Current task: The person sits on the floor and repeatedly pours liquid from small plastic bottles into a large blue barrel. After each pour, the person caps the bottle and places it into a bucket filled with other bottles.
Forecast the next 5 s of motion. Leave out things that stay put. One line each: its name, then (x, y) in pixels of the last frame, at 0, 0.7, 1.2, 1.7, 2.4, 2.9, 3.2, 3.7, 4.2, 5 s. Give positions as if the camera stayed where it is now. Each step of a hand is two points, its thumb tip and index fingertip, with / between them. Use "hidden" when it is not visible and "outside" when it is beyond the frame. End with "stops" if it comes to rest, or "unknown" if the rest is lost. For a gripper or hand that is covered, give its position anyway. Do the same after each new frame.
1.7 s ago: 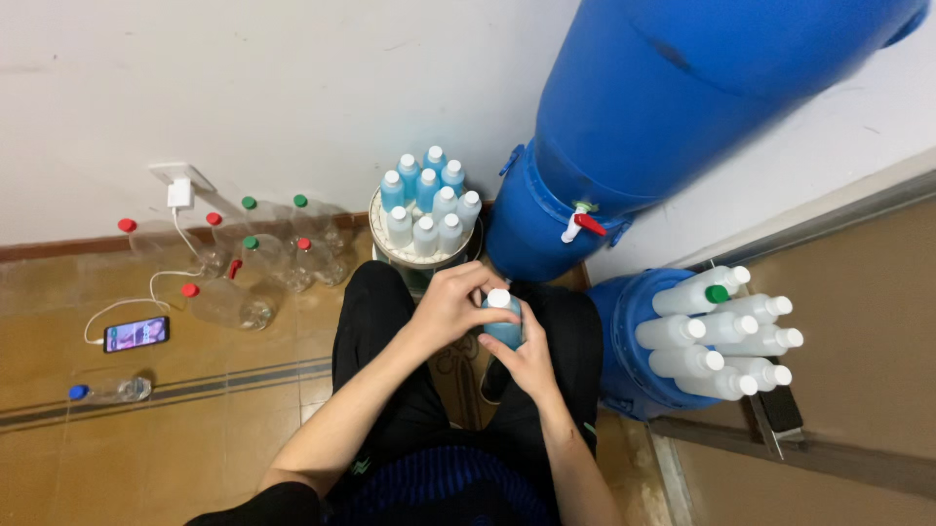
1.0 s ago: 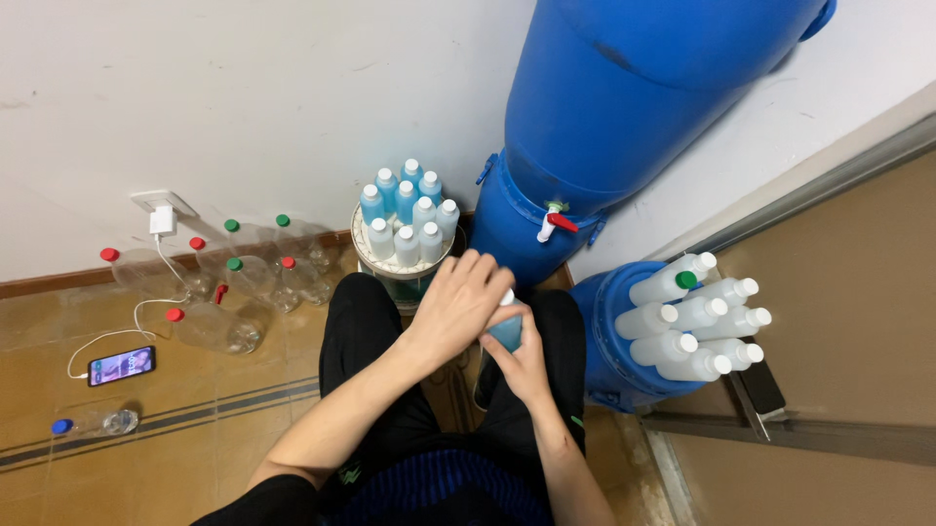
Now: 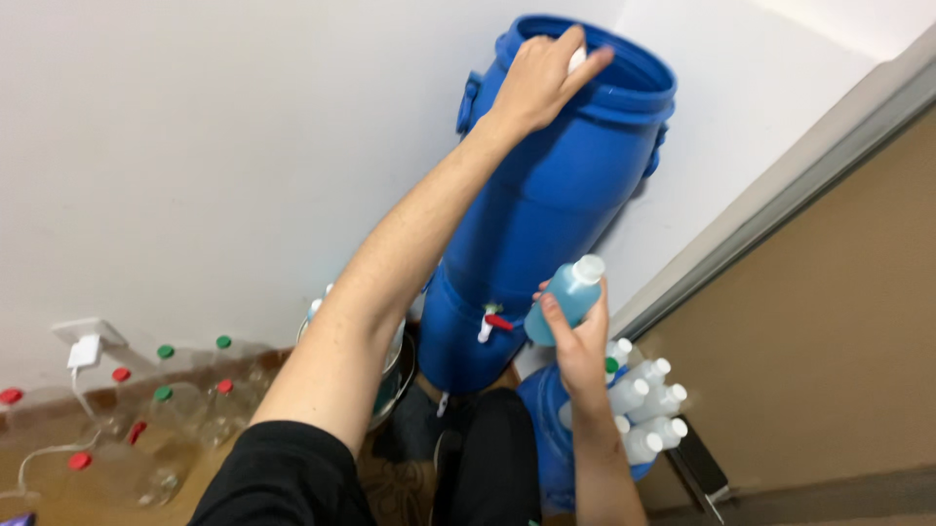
small plastic bottle: (563, 301) (669, 76) (651, 56) (667, 44) (673, 39) stops
white bottle cap: (578, 58) (561, 69) stops
left hand: (607, 48)/(580, 53) (587, 59)/(565, 66) stops
right hand: (543, 295)/(563, 277) (636, 75)/(669, 50) (641, 85)/(662, 41) (664, 72)/(686, 30) (672, 67)/(690, 23) (676, 67)/(686, 25) (677, 62)/(689, 19) (677, 58)/(686, 20) (682, 55)/(681, 20) (701, 52)/(679, 24)

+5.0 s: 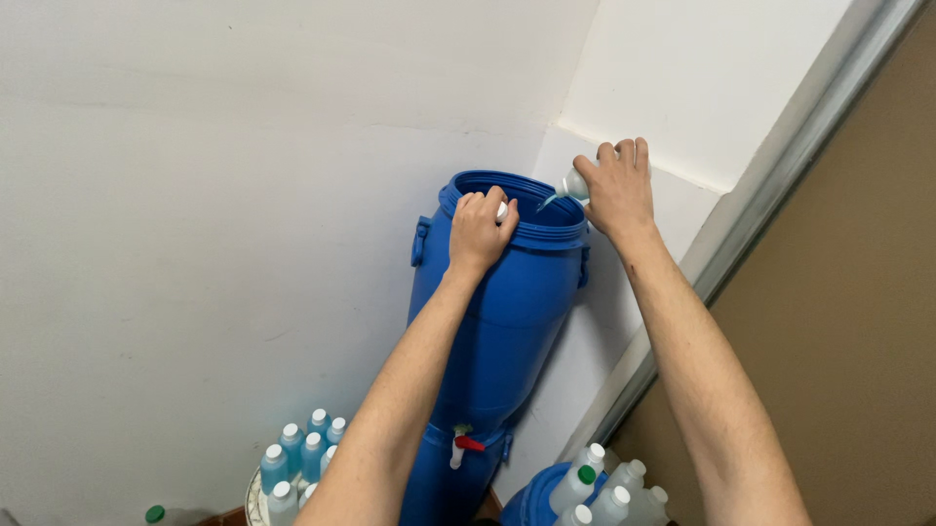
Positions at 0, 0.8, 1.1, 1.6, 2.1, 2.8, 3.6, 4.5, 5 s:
small plastic bottle: (579, 181) (576, 158) (560, 188) (456, 431) outside outside outside outside outside
white bottle cap: (502, 212) (494, 216) (401, 393) outside outside outside outside outside outside
left hand: (516, 202)/(503, 211) (517, 214)/(499, 219) (413, 386)/(418, 395) outside outside outside outside (354, 454)/(363, 448) (344, 435)/(347, 438)
right hand: (607, 193)/(585, 175) (573, 156)/(571, 159) (586, 208)/(562, 170) (430, 451)/(451, 398) outside outside outside outside outside

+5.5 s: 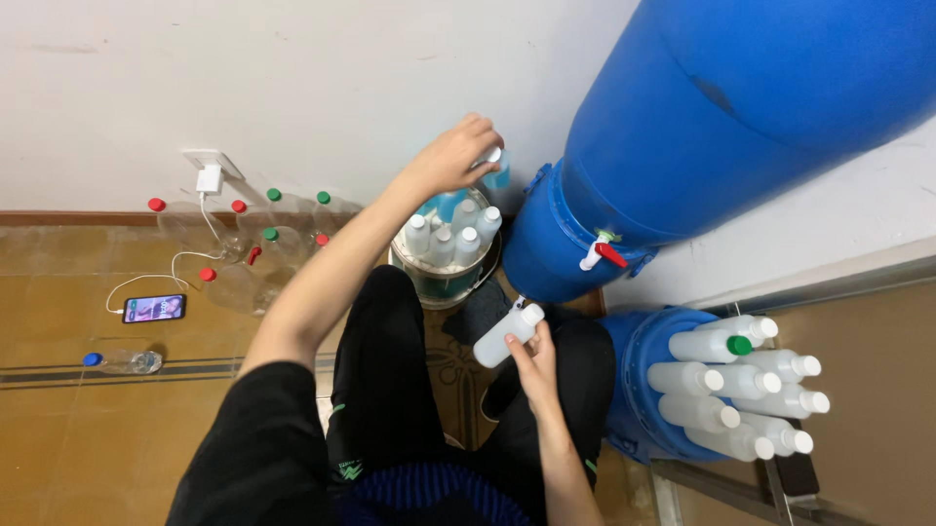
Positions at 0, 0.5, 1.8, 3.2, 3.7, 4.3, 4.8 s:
small plastic bottle: (506, 338) (528, 193) (486, 206) (486, 206) hidden hidden hidden
white bottle cap: (534, 313) (547, 173) (491, 194) (491, 194) hidden hidden hidden
small plastic bottle: (496, 172) (401, 346) (426, 355) (517, 373) (536, 358) (612, 317) outside
white bottle cap: (493, 153) (380, 295) (412, 306) (527, 358) (607, 181) hidden hidden
left hand: (494, 165)/(492, 148) (360, 288)/(388, 297) (405, 296)/(424, 310) (516, 360)/(555, 358) (644, 192)/(631, 189) outside outside
right hand: (508, 339)/(524, 315) (522, 198)/(549, 170) (512, 196)/(519, 181) (495, 385)/(519, 342) (509, 377)/(521, 353) (579, 317)/(592, 302) (917, 64)/outside

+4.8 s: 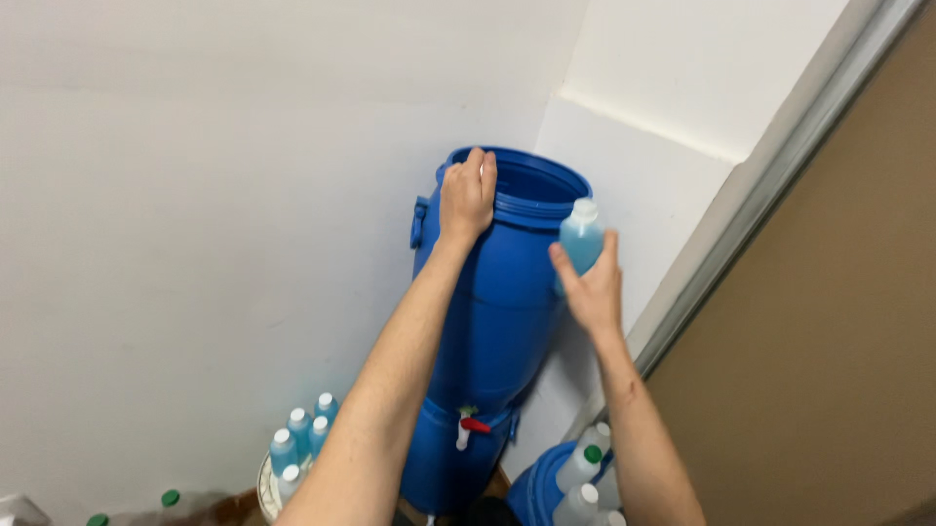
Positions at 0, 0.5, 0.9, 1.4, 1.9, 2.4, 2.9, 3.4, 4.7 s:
small plastic bottle: (579, 245) (593, 144) (583, 150) (579, 150) (583, 145) stops
right hand: (552, 248)/(586, 235) (578, 164)/(605, 133) (583, 172)/(597, 140) (586, 171)/(593, 139) (597, 169)/(597, 135) (596, 169)/(599, 137) (593, 167)/(600, 135) (595, 166)/(600, 133) (603, 168)/(601, 138)

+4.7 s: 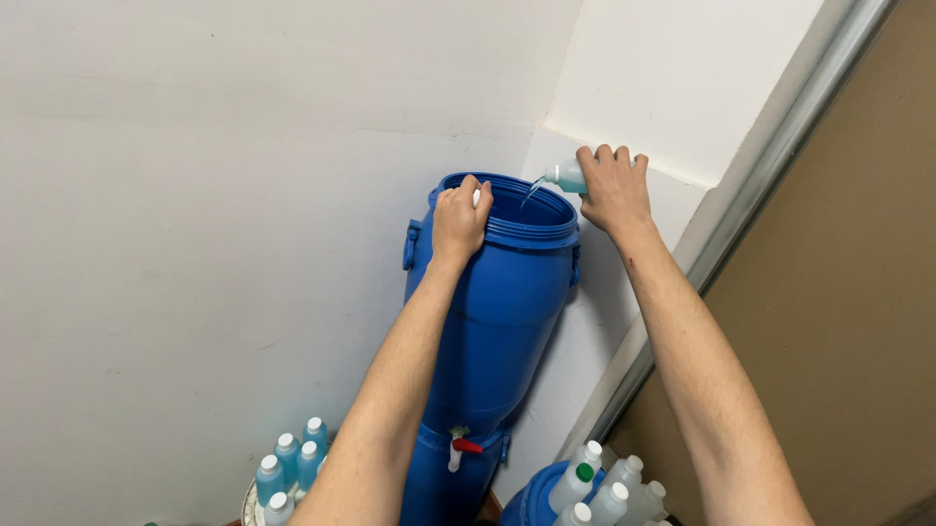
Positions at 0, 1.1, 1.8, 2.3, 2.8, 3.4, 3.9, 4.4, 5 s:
small plastic bottle: (572, 177) (570, 176) (565, 179) (562, 184) (556, 192) (527, 273) outside outside outside
white bottle cap: (477, 197) (478, 197) (477, 197) (476, 198) (476, 198) (363, 411) outside outside outside
left hand: (489, 184)/(479, 201) (490, 185)/(481, 200) (489, 185)/(481, 203) (488, 186)/(480, 203) (487, 186)/(478, 202) (377, 405)/(391, 407) outside outside outside
right hand: (586, 196)/(584, 168) (597, 191)/(582, 168) (599, 196)/(574, 171) (593, 205)/(570, 173) (571, 178)/(558, 177) (534, 300)/(537, 253) outside outside outside

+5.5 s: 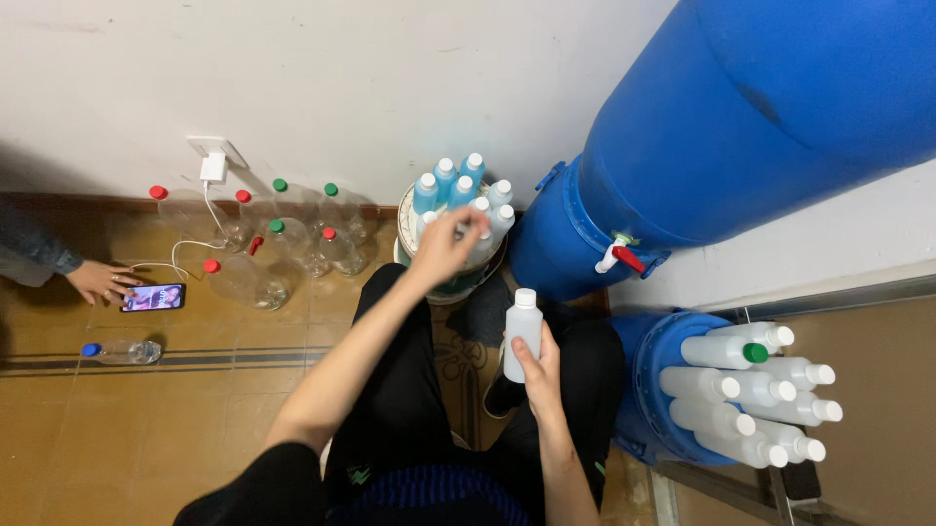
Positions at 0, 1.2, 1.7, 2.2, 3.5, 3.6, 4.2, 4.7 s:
small plastic bottle: (522, 339) (482, 179) (477, 193) (479, 190) (479, 190) (479, 190) (479, 190) hidden
white bottle cap: (525, 298) (495, 159) (484, 183) (484, 178) (484, 178) (484, 178) (484, 178) hidden
small plastic bottle: (472, 172) (436, 233) (430, 325) (481, 328) (570, 380) (573, 381) (670, 375) outside
white bottle cap: (475, 159) (399, 226) (400, 316) (458, 313) (621, 218) (692, 139) outside outside
left hand: (481, 230)/(486, 229) (413, 239)/(405, 217) (414, 324)/(408, 305) (467, 323)/(471, 302) (656, 218)/(640, 221) (746, 135)/(719, 135) outside outside
right hand: (516, 339)/(522, 315) (482, 179)/(490, 153) (483, 201)/(484, 176) (479, 356)/(483, 315) (532, 381)/(558, 355) (533, 385)/(560, 354) (619, 375)/(653, 315) outside

